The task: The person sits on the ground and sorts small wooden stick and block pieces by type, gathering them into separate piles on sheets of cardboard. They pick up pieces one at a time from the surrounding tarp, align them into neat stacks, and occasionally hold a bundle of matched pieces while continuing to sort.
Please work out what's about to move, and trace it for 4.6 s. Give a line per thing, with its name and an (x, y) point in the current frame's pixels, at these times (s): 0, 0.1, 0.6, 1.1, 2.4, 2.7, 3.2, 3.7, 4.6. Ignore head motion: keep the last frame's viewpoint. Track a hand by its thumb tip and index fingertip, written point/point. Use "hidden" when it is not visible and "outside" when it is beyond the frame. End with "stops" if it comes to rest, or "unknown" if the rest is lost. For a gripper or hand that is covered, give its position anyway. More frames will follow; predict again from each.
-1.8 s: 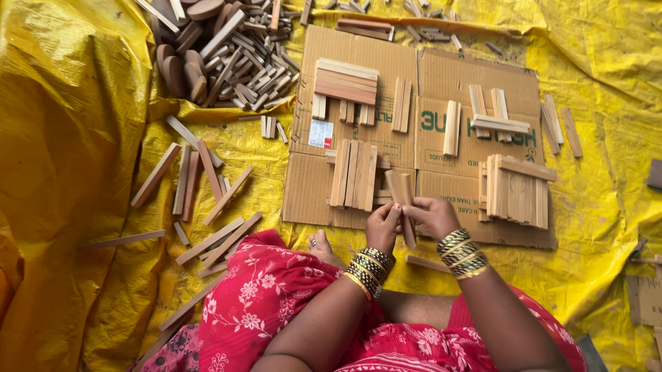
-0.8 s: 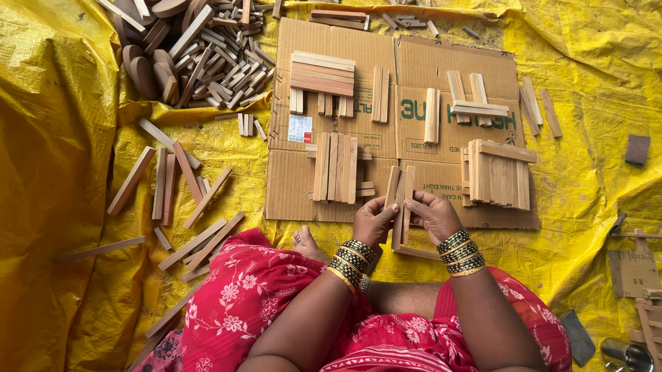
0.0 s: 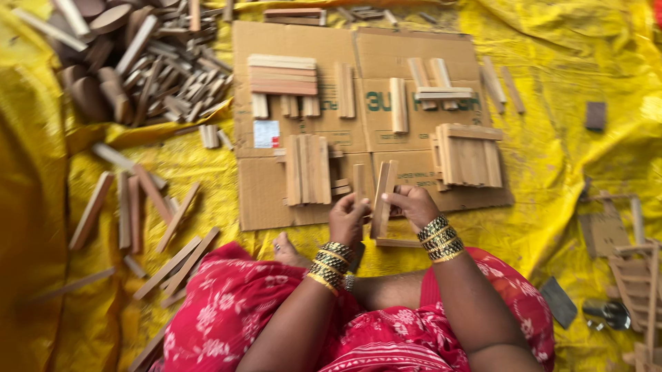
pair of wooden sticks: (384, 198) (398, 185) (481, 151) (477, 150) (483, 149) (483, 148) (468, 148) (466, 151) (475, 174)
right hand: (384, 192)/(381, 193) (402, 176)/(399, 179) (484, 134)/(482, 137) (472, 138)/(472, 141) (443, 140)/(457, 137) (442, 139)/(449, 133) (471, 151)/(469, 133) (472, 157)/(467, 136) (464, 174)/(465, 157)

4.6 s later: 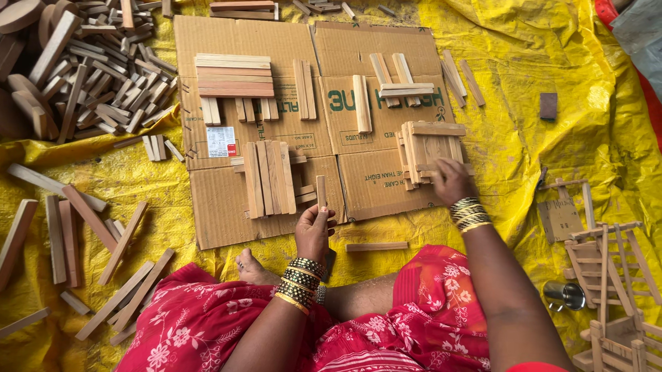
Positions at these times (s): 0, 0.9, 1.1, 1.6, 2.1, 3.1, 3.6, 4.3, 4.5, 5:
light wooden stick: (322, 198) (321, 199) (321, 199) (320, 200) (320, 200) (322, 198) (335, 192) (419, 142) stops
left hand: (324, 206)/(328, 204) (322, 207)/(325, 205) (321, 206)/(324, 206) (319, 209)/(322, 207) (319, 209)/(322, 208) (321, 208)/(326, 207) (337, 209)/(330, 197) (330, 210)/(326, 202) (328, 209)/(326, 201) (284, 196)/(273, 188)
right hand: (430, 169)/(429, 152) (474, 151)/(485, 143) (473, 156)/(476, 149) (463, 163)/(466, 152) (464, 156)/(466, 145) (399, 161)/(411, 145) (344, 216)/(347, 203) (412, 155)/(423, 151) (414, 157)/(423, 154) (301, 172)/(301, 165)

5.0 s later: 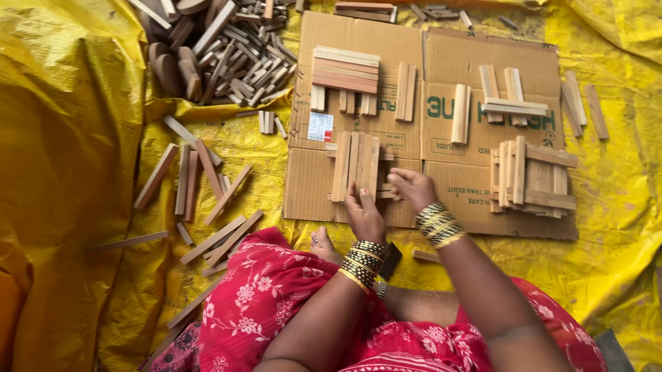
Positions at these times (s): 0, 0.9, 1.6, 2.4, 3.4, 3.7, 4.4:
light wooden stick: hidden (381, 167) (428, 218) (451, 269) (466, 263) (439, 244) (506, 215)
light wooden stick: hidden (378, 166) (418, 210) (426, 234) (444, 230) (420, 239) (404, 230)
light wooden stick: hidden (373, 165) (413, 210) (417, 234) (432, 241) (412, 246) (397, 245)
light wooden stick: hidden (369, 165) (406, 210) (405, 233) (419, 259) (405, 260) (391, 260)
left hand: (363, 190)/(353, 181) (367, 176)/(362, 172) (424, 199)/(433, 196) (431, 225)/(430, 210) (447, 224)/(445, 207) (429, 221)/(423, 201) (404, 223)/(402, 214)
right hand: (385, 171)/(386, 165) (354, 163)/(361, 173) (418, 217)/(420, 201) (436, 255)/(435, 221) (455, 246)/(458, 225) (423, 253)/(436, 227) (502, 212)/(501, 200)

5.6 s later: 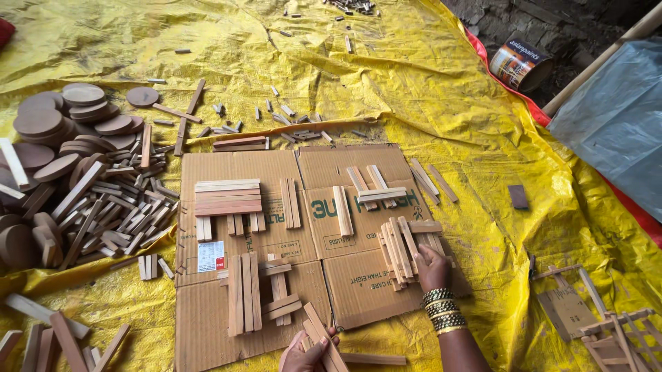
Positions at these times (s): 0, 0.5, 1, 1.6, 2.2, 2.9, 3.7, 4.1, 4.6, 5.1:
light wooden stick: (323, 335) (334, 355) (381, 303) (422, 258) (418, 258) (415, 253) (409, 248) stops
light wooden stick: (323, 348) (336, 371) (328, 369) (328, 368) (328, 369) (328, 368) (327, 345) (432, 255) (423, 247) (420, 250)
light wooden stick: (313, 353) outside outside outside outside outside outside outside outside outside
left hand: (326, 337)/(322, 323) (319, 344)/(318, 331) (316, 350)/(316, 334) (316, 352)/(317, 335) (316, 352)/(317, 335) (316, 354)/(317, 337) (311, 342)/(314, 325) (317, 362)/(313, 331) (318, 368)/(317, 336) (322, 364)/(321, 333)
right hand: (413, 248)/(416, 240) (326, 356)/(327, 343) (404, 272)/(399, 270) (423, 259)/(427, 255) (421, 259)/(423, 254) (420, 254)/(422, 251) (334, 352)/(335, 333) (428, 260)/(437, 251) (421, 256)/(430, 250) (425, 248)/(429, 245)

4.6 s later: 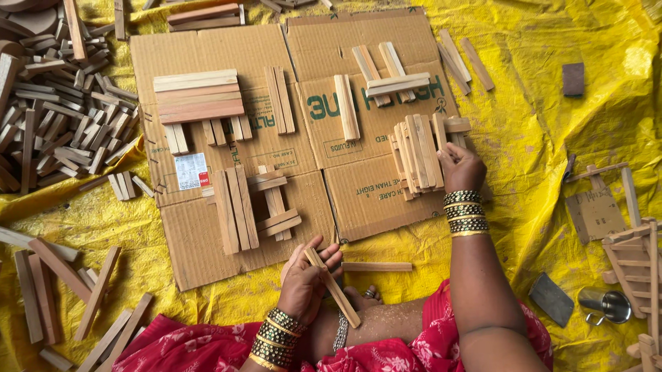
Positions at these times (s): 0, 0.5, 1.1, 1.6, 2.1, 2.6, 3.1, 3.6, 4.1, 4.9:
light wooden stick: (333, 287) (336, 279) (334, 264) (463, 151) (447, 150) stops
pair of wooden sticks: (247, 207) (247, 207) (247, 207) (247, 207) (247, 207) (247, 207) (247, 207) (244, 190) (287, 203) (339, 238)
light wooden stick: (238, 209) (238, 209) (238, 209) (238, 209) (238, 209) (238, 209) (238, 209) (233, 194) (278, 213) (326, 247)
bundle of wooden sticks: (228, 211) (228, 211) (228, 211) (228, 211) (228, 211) (228, 211) (228, 211) (227, 203) (271, 221) (314, 255)
left hand: (323, 267)/(321, 237) (327, 263)/(326, 234) (326, 255)/(319, 226) (320, 253)/(321, 233) (316, 256)/(320, 236) (326, 246)/(329, 229) (298, 222)/(303, 215) (275, 220)/(285, 210) (288, 197)/(284, 190) (331, 226)/(327, 215)
right hand: (438, 152)/(449, 145) (444, 144)/(450, 140) (336, 263)/(333, 248) (462, 149)/(468, 139) (456, 146)/(460, 139) (426, 158)/(429, 149) (277, 197)/(280, 178) (232, 199)/(270, 135) (290, 219)/(293, 155) (348, 234)/(343, 217)

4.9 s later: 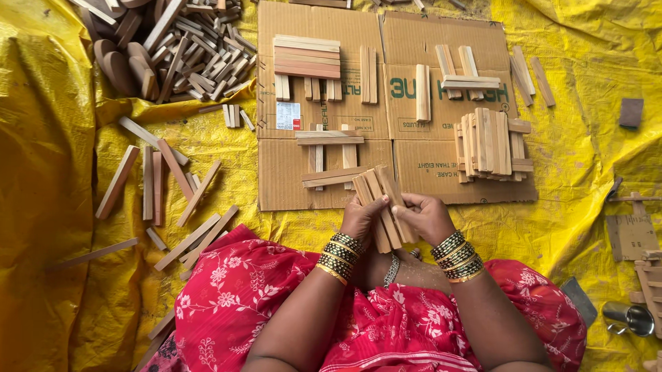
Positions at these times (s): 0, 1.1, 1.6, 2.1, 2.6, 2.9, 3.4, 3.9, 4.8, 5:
pair of wooden sticks: (397, 204) (496, 164) (510, 150) (509, 151) (509, 152) (510, 152) (513, 148) stops
light wooden stick: (386, 208) (386, 219) (385, 218) (385, 220) (386, 220) (386, 220) (388, 213) (392, 204) (530, 163) (533, 161)
left hand: (385, 198)/(380, 190) (377, 211)/(373, 203) (371, 215)/(371, 207) (373, 217)/(372, 209) (374, 217)/(374, 209) (375, 216)/(375, 208) (376, 213)/(377, 203) (381, 213)/(374, 198) (383, 217)/(376, 201) (383, 218)/(376, 201)
right hand: (396, 210)/(393, 196) (495, 170)/(496, 163) (506, 144)/(512, 141) (515, 144)/(520, 143) (514, 147)/(518, 144) (520, 147)/(521, 142) (402, 214)/(403, 202) (388, 227)/(385, 215) (518, 169)/(524, 163) (524, 169)/(534, 164)

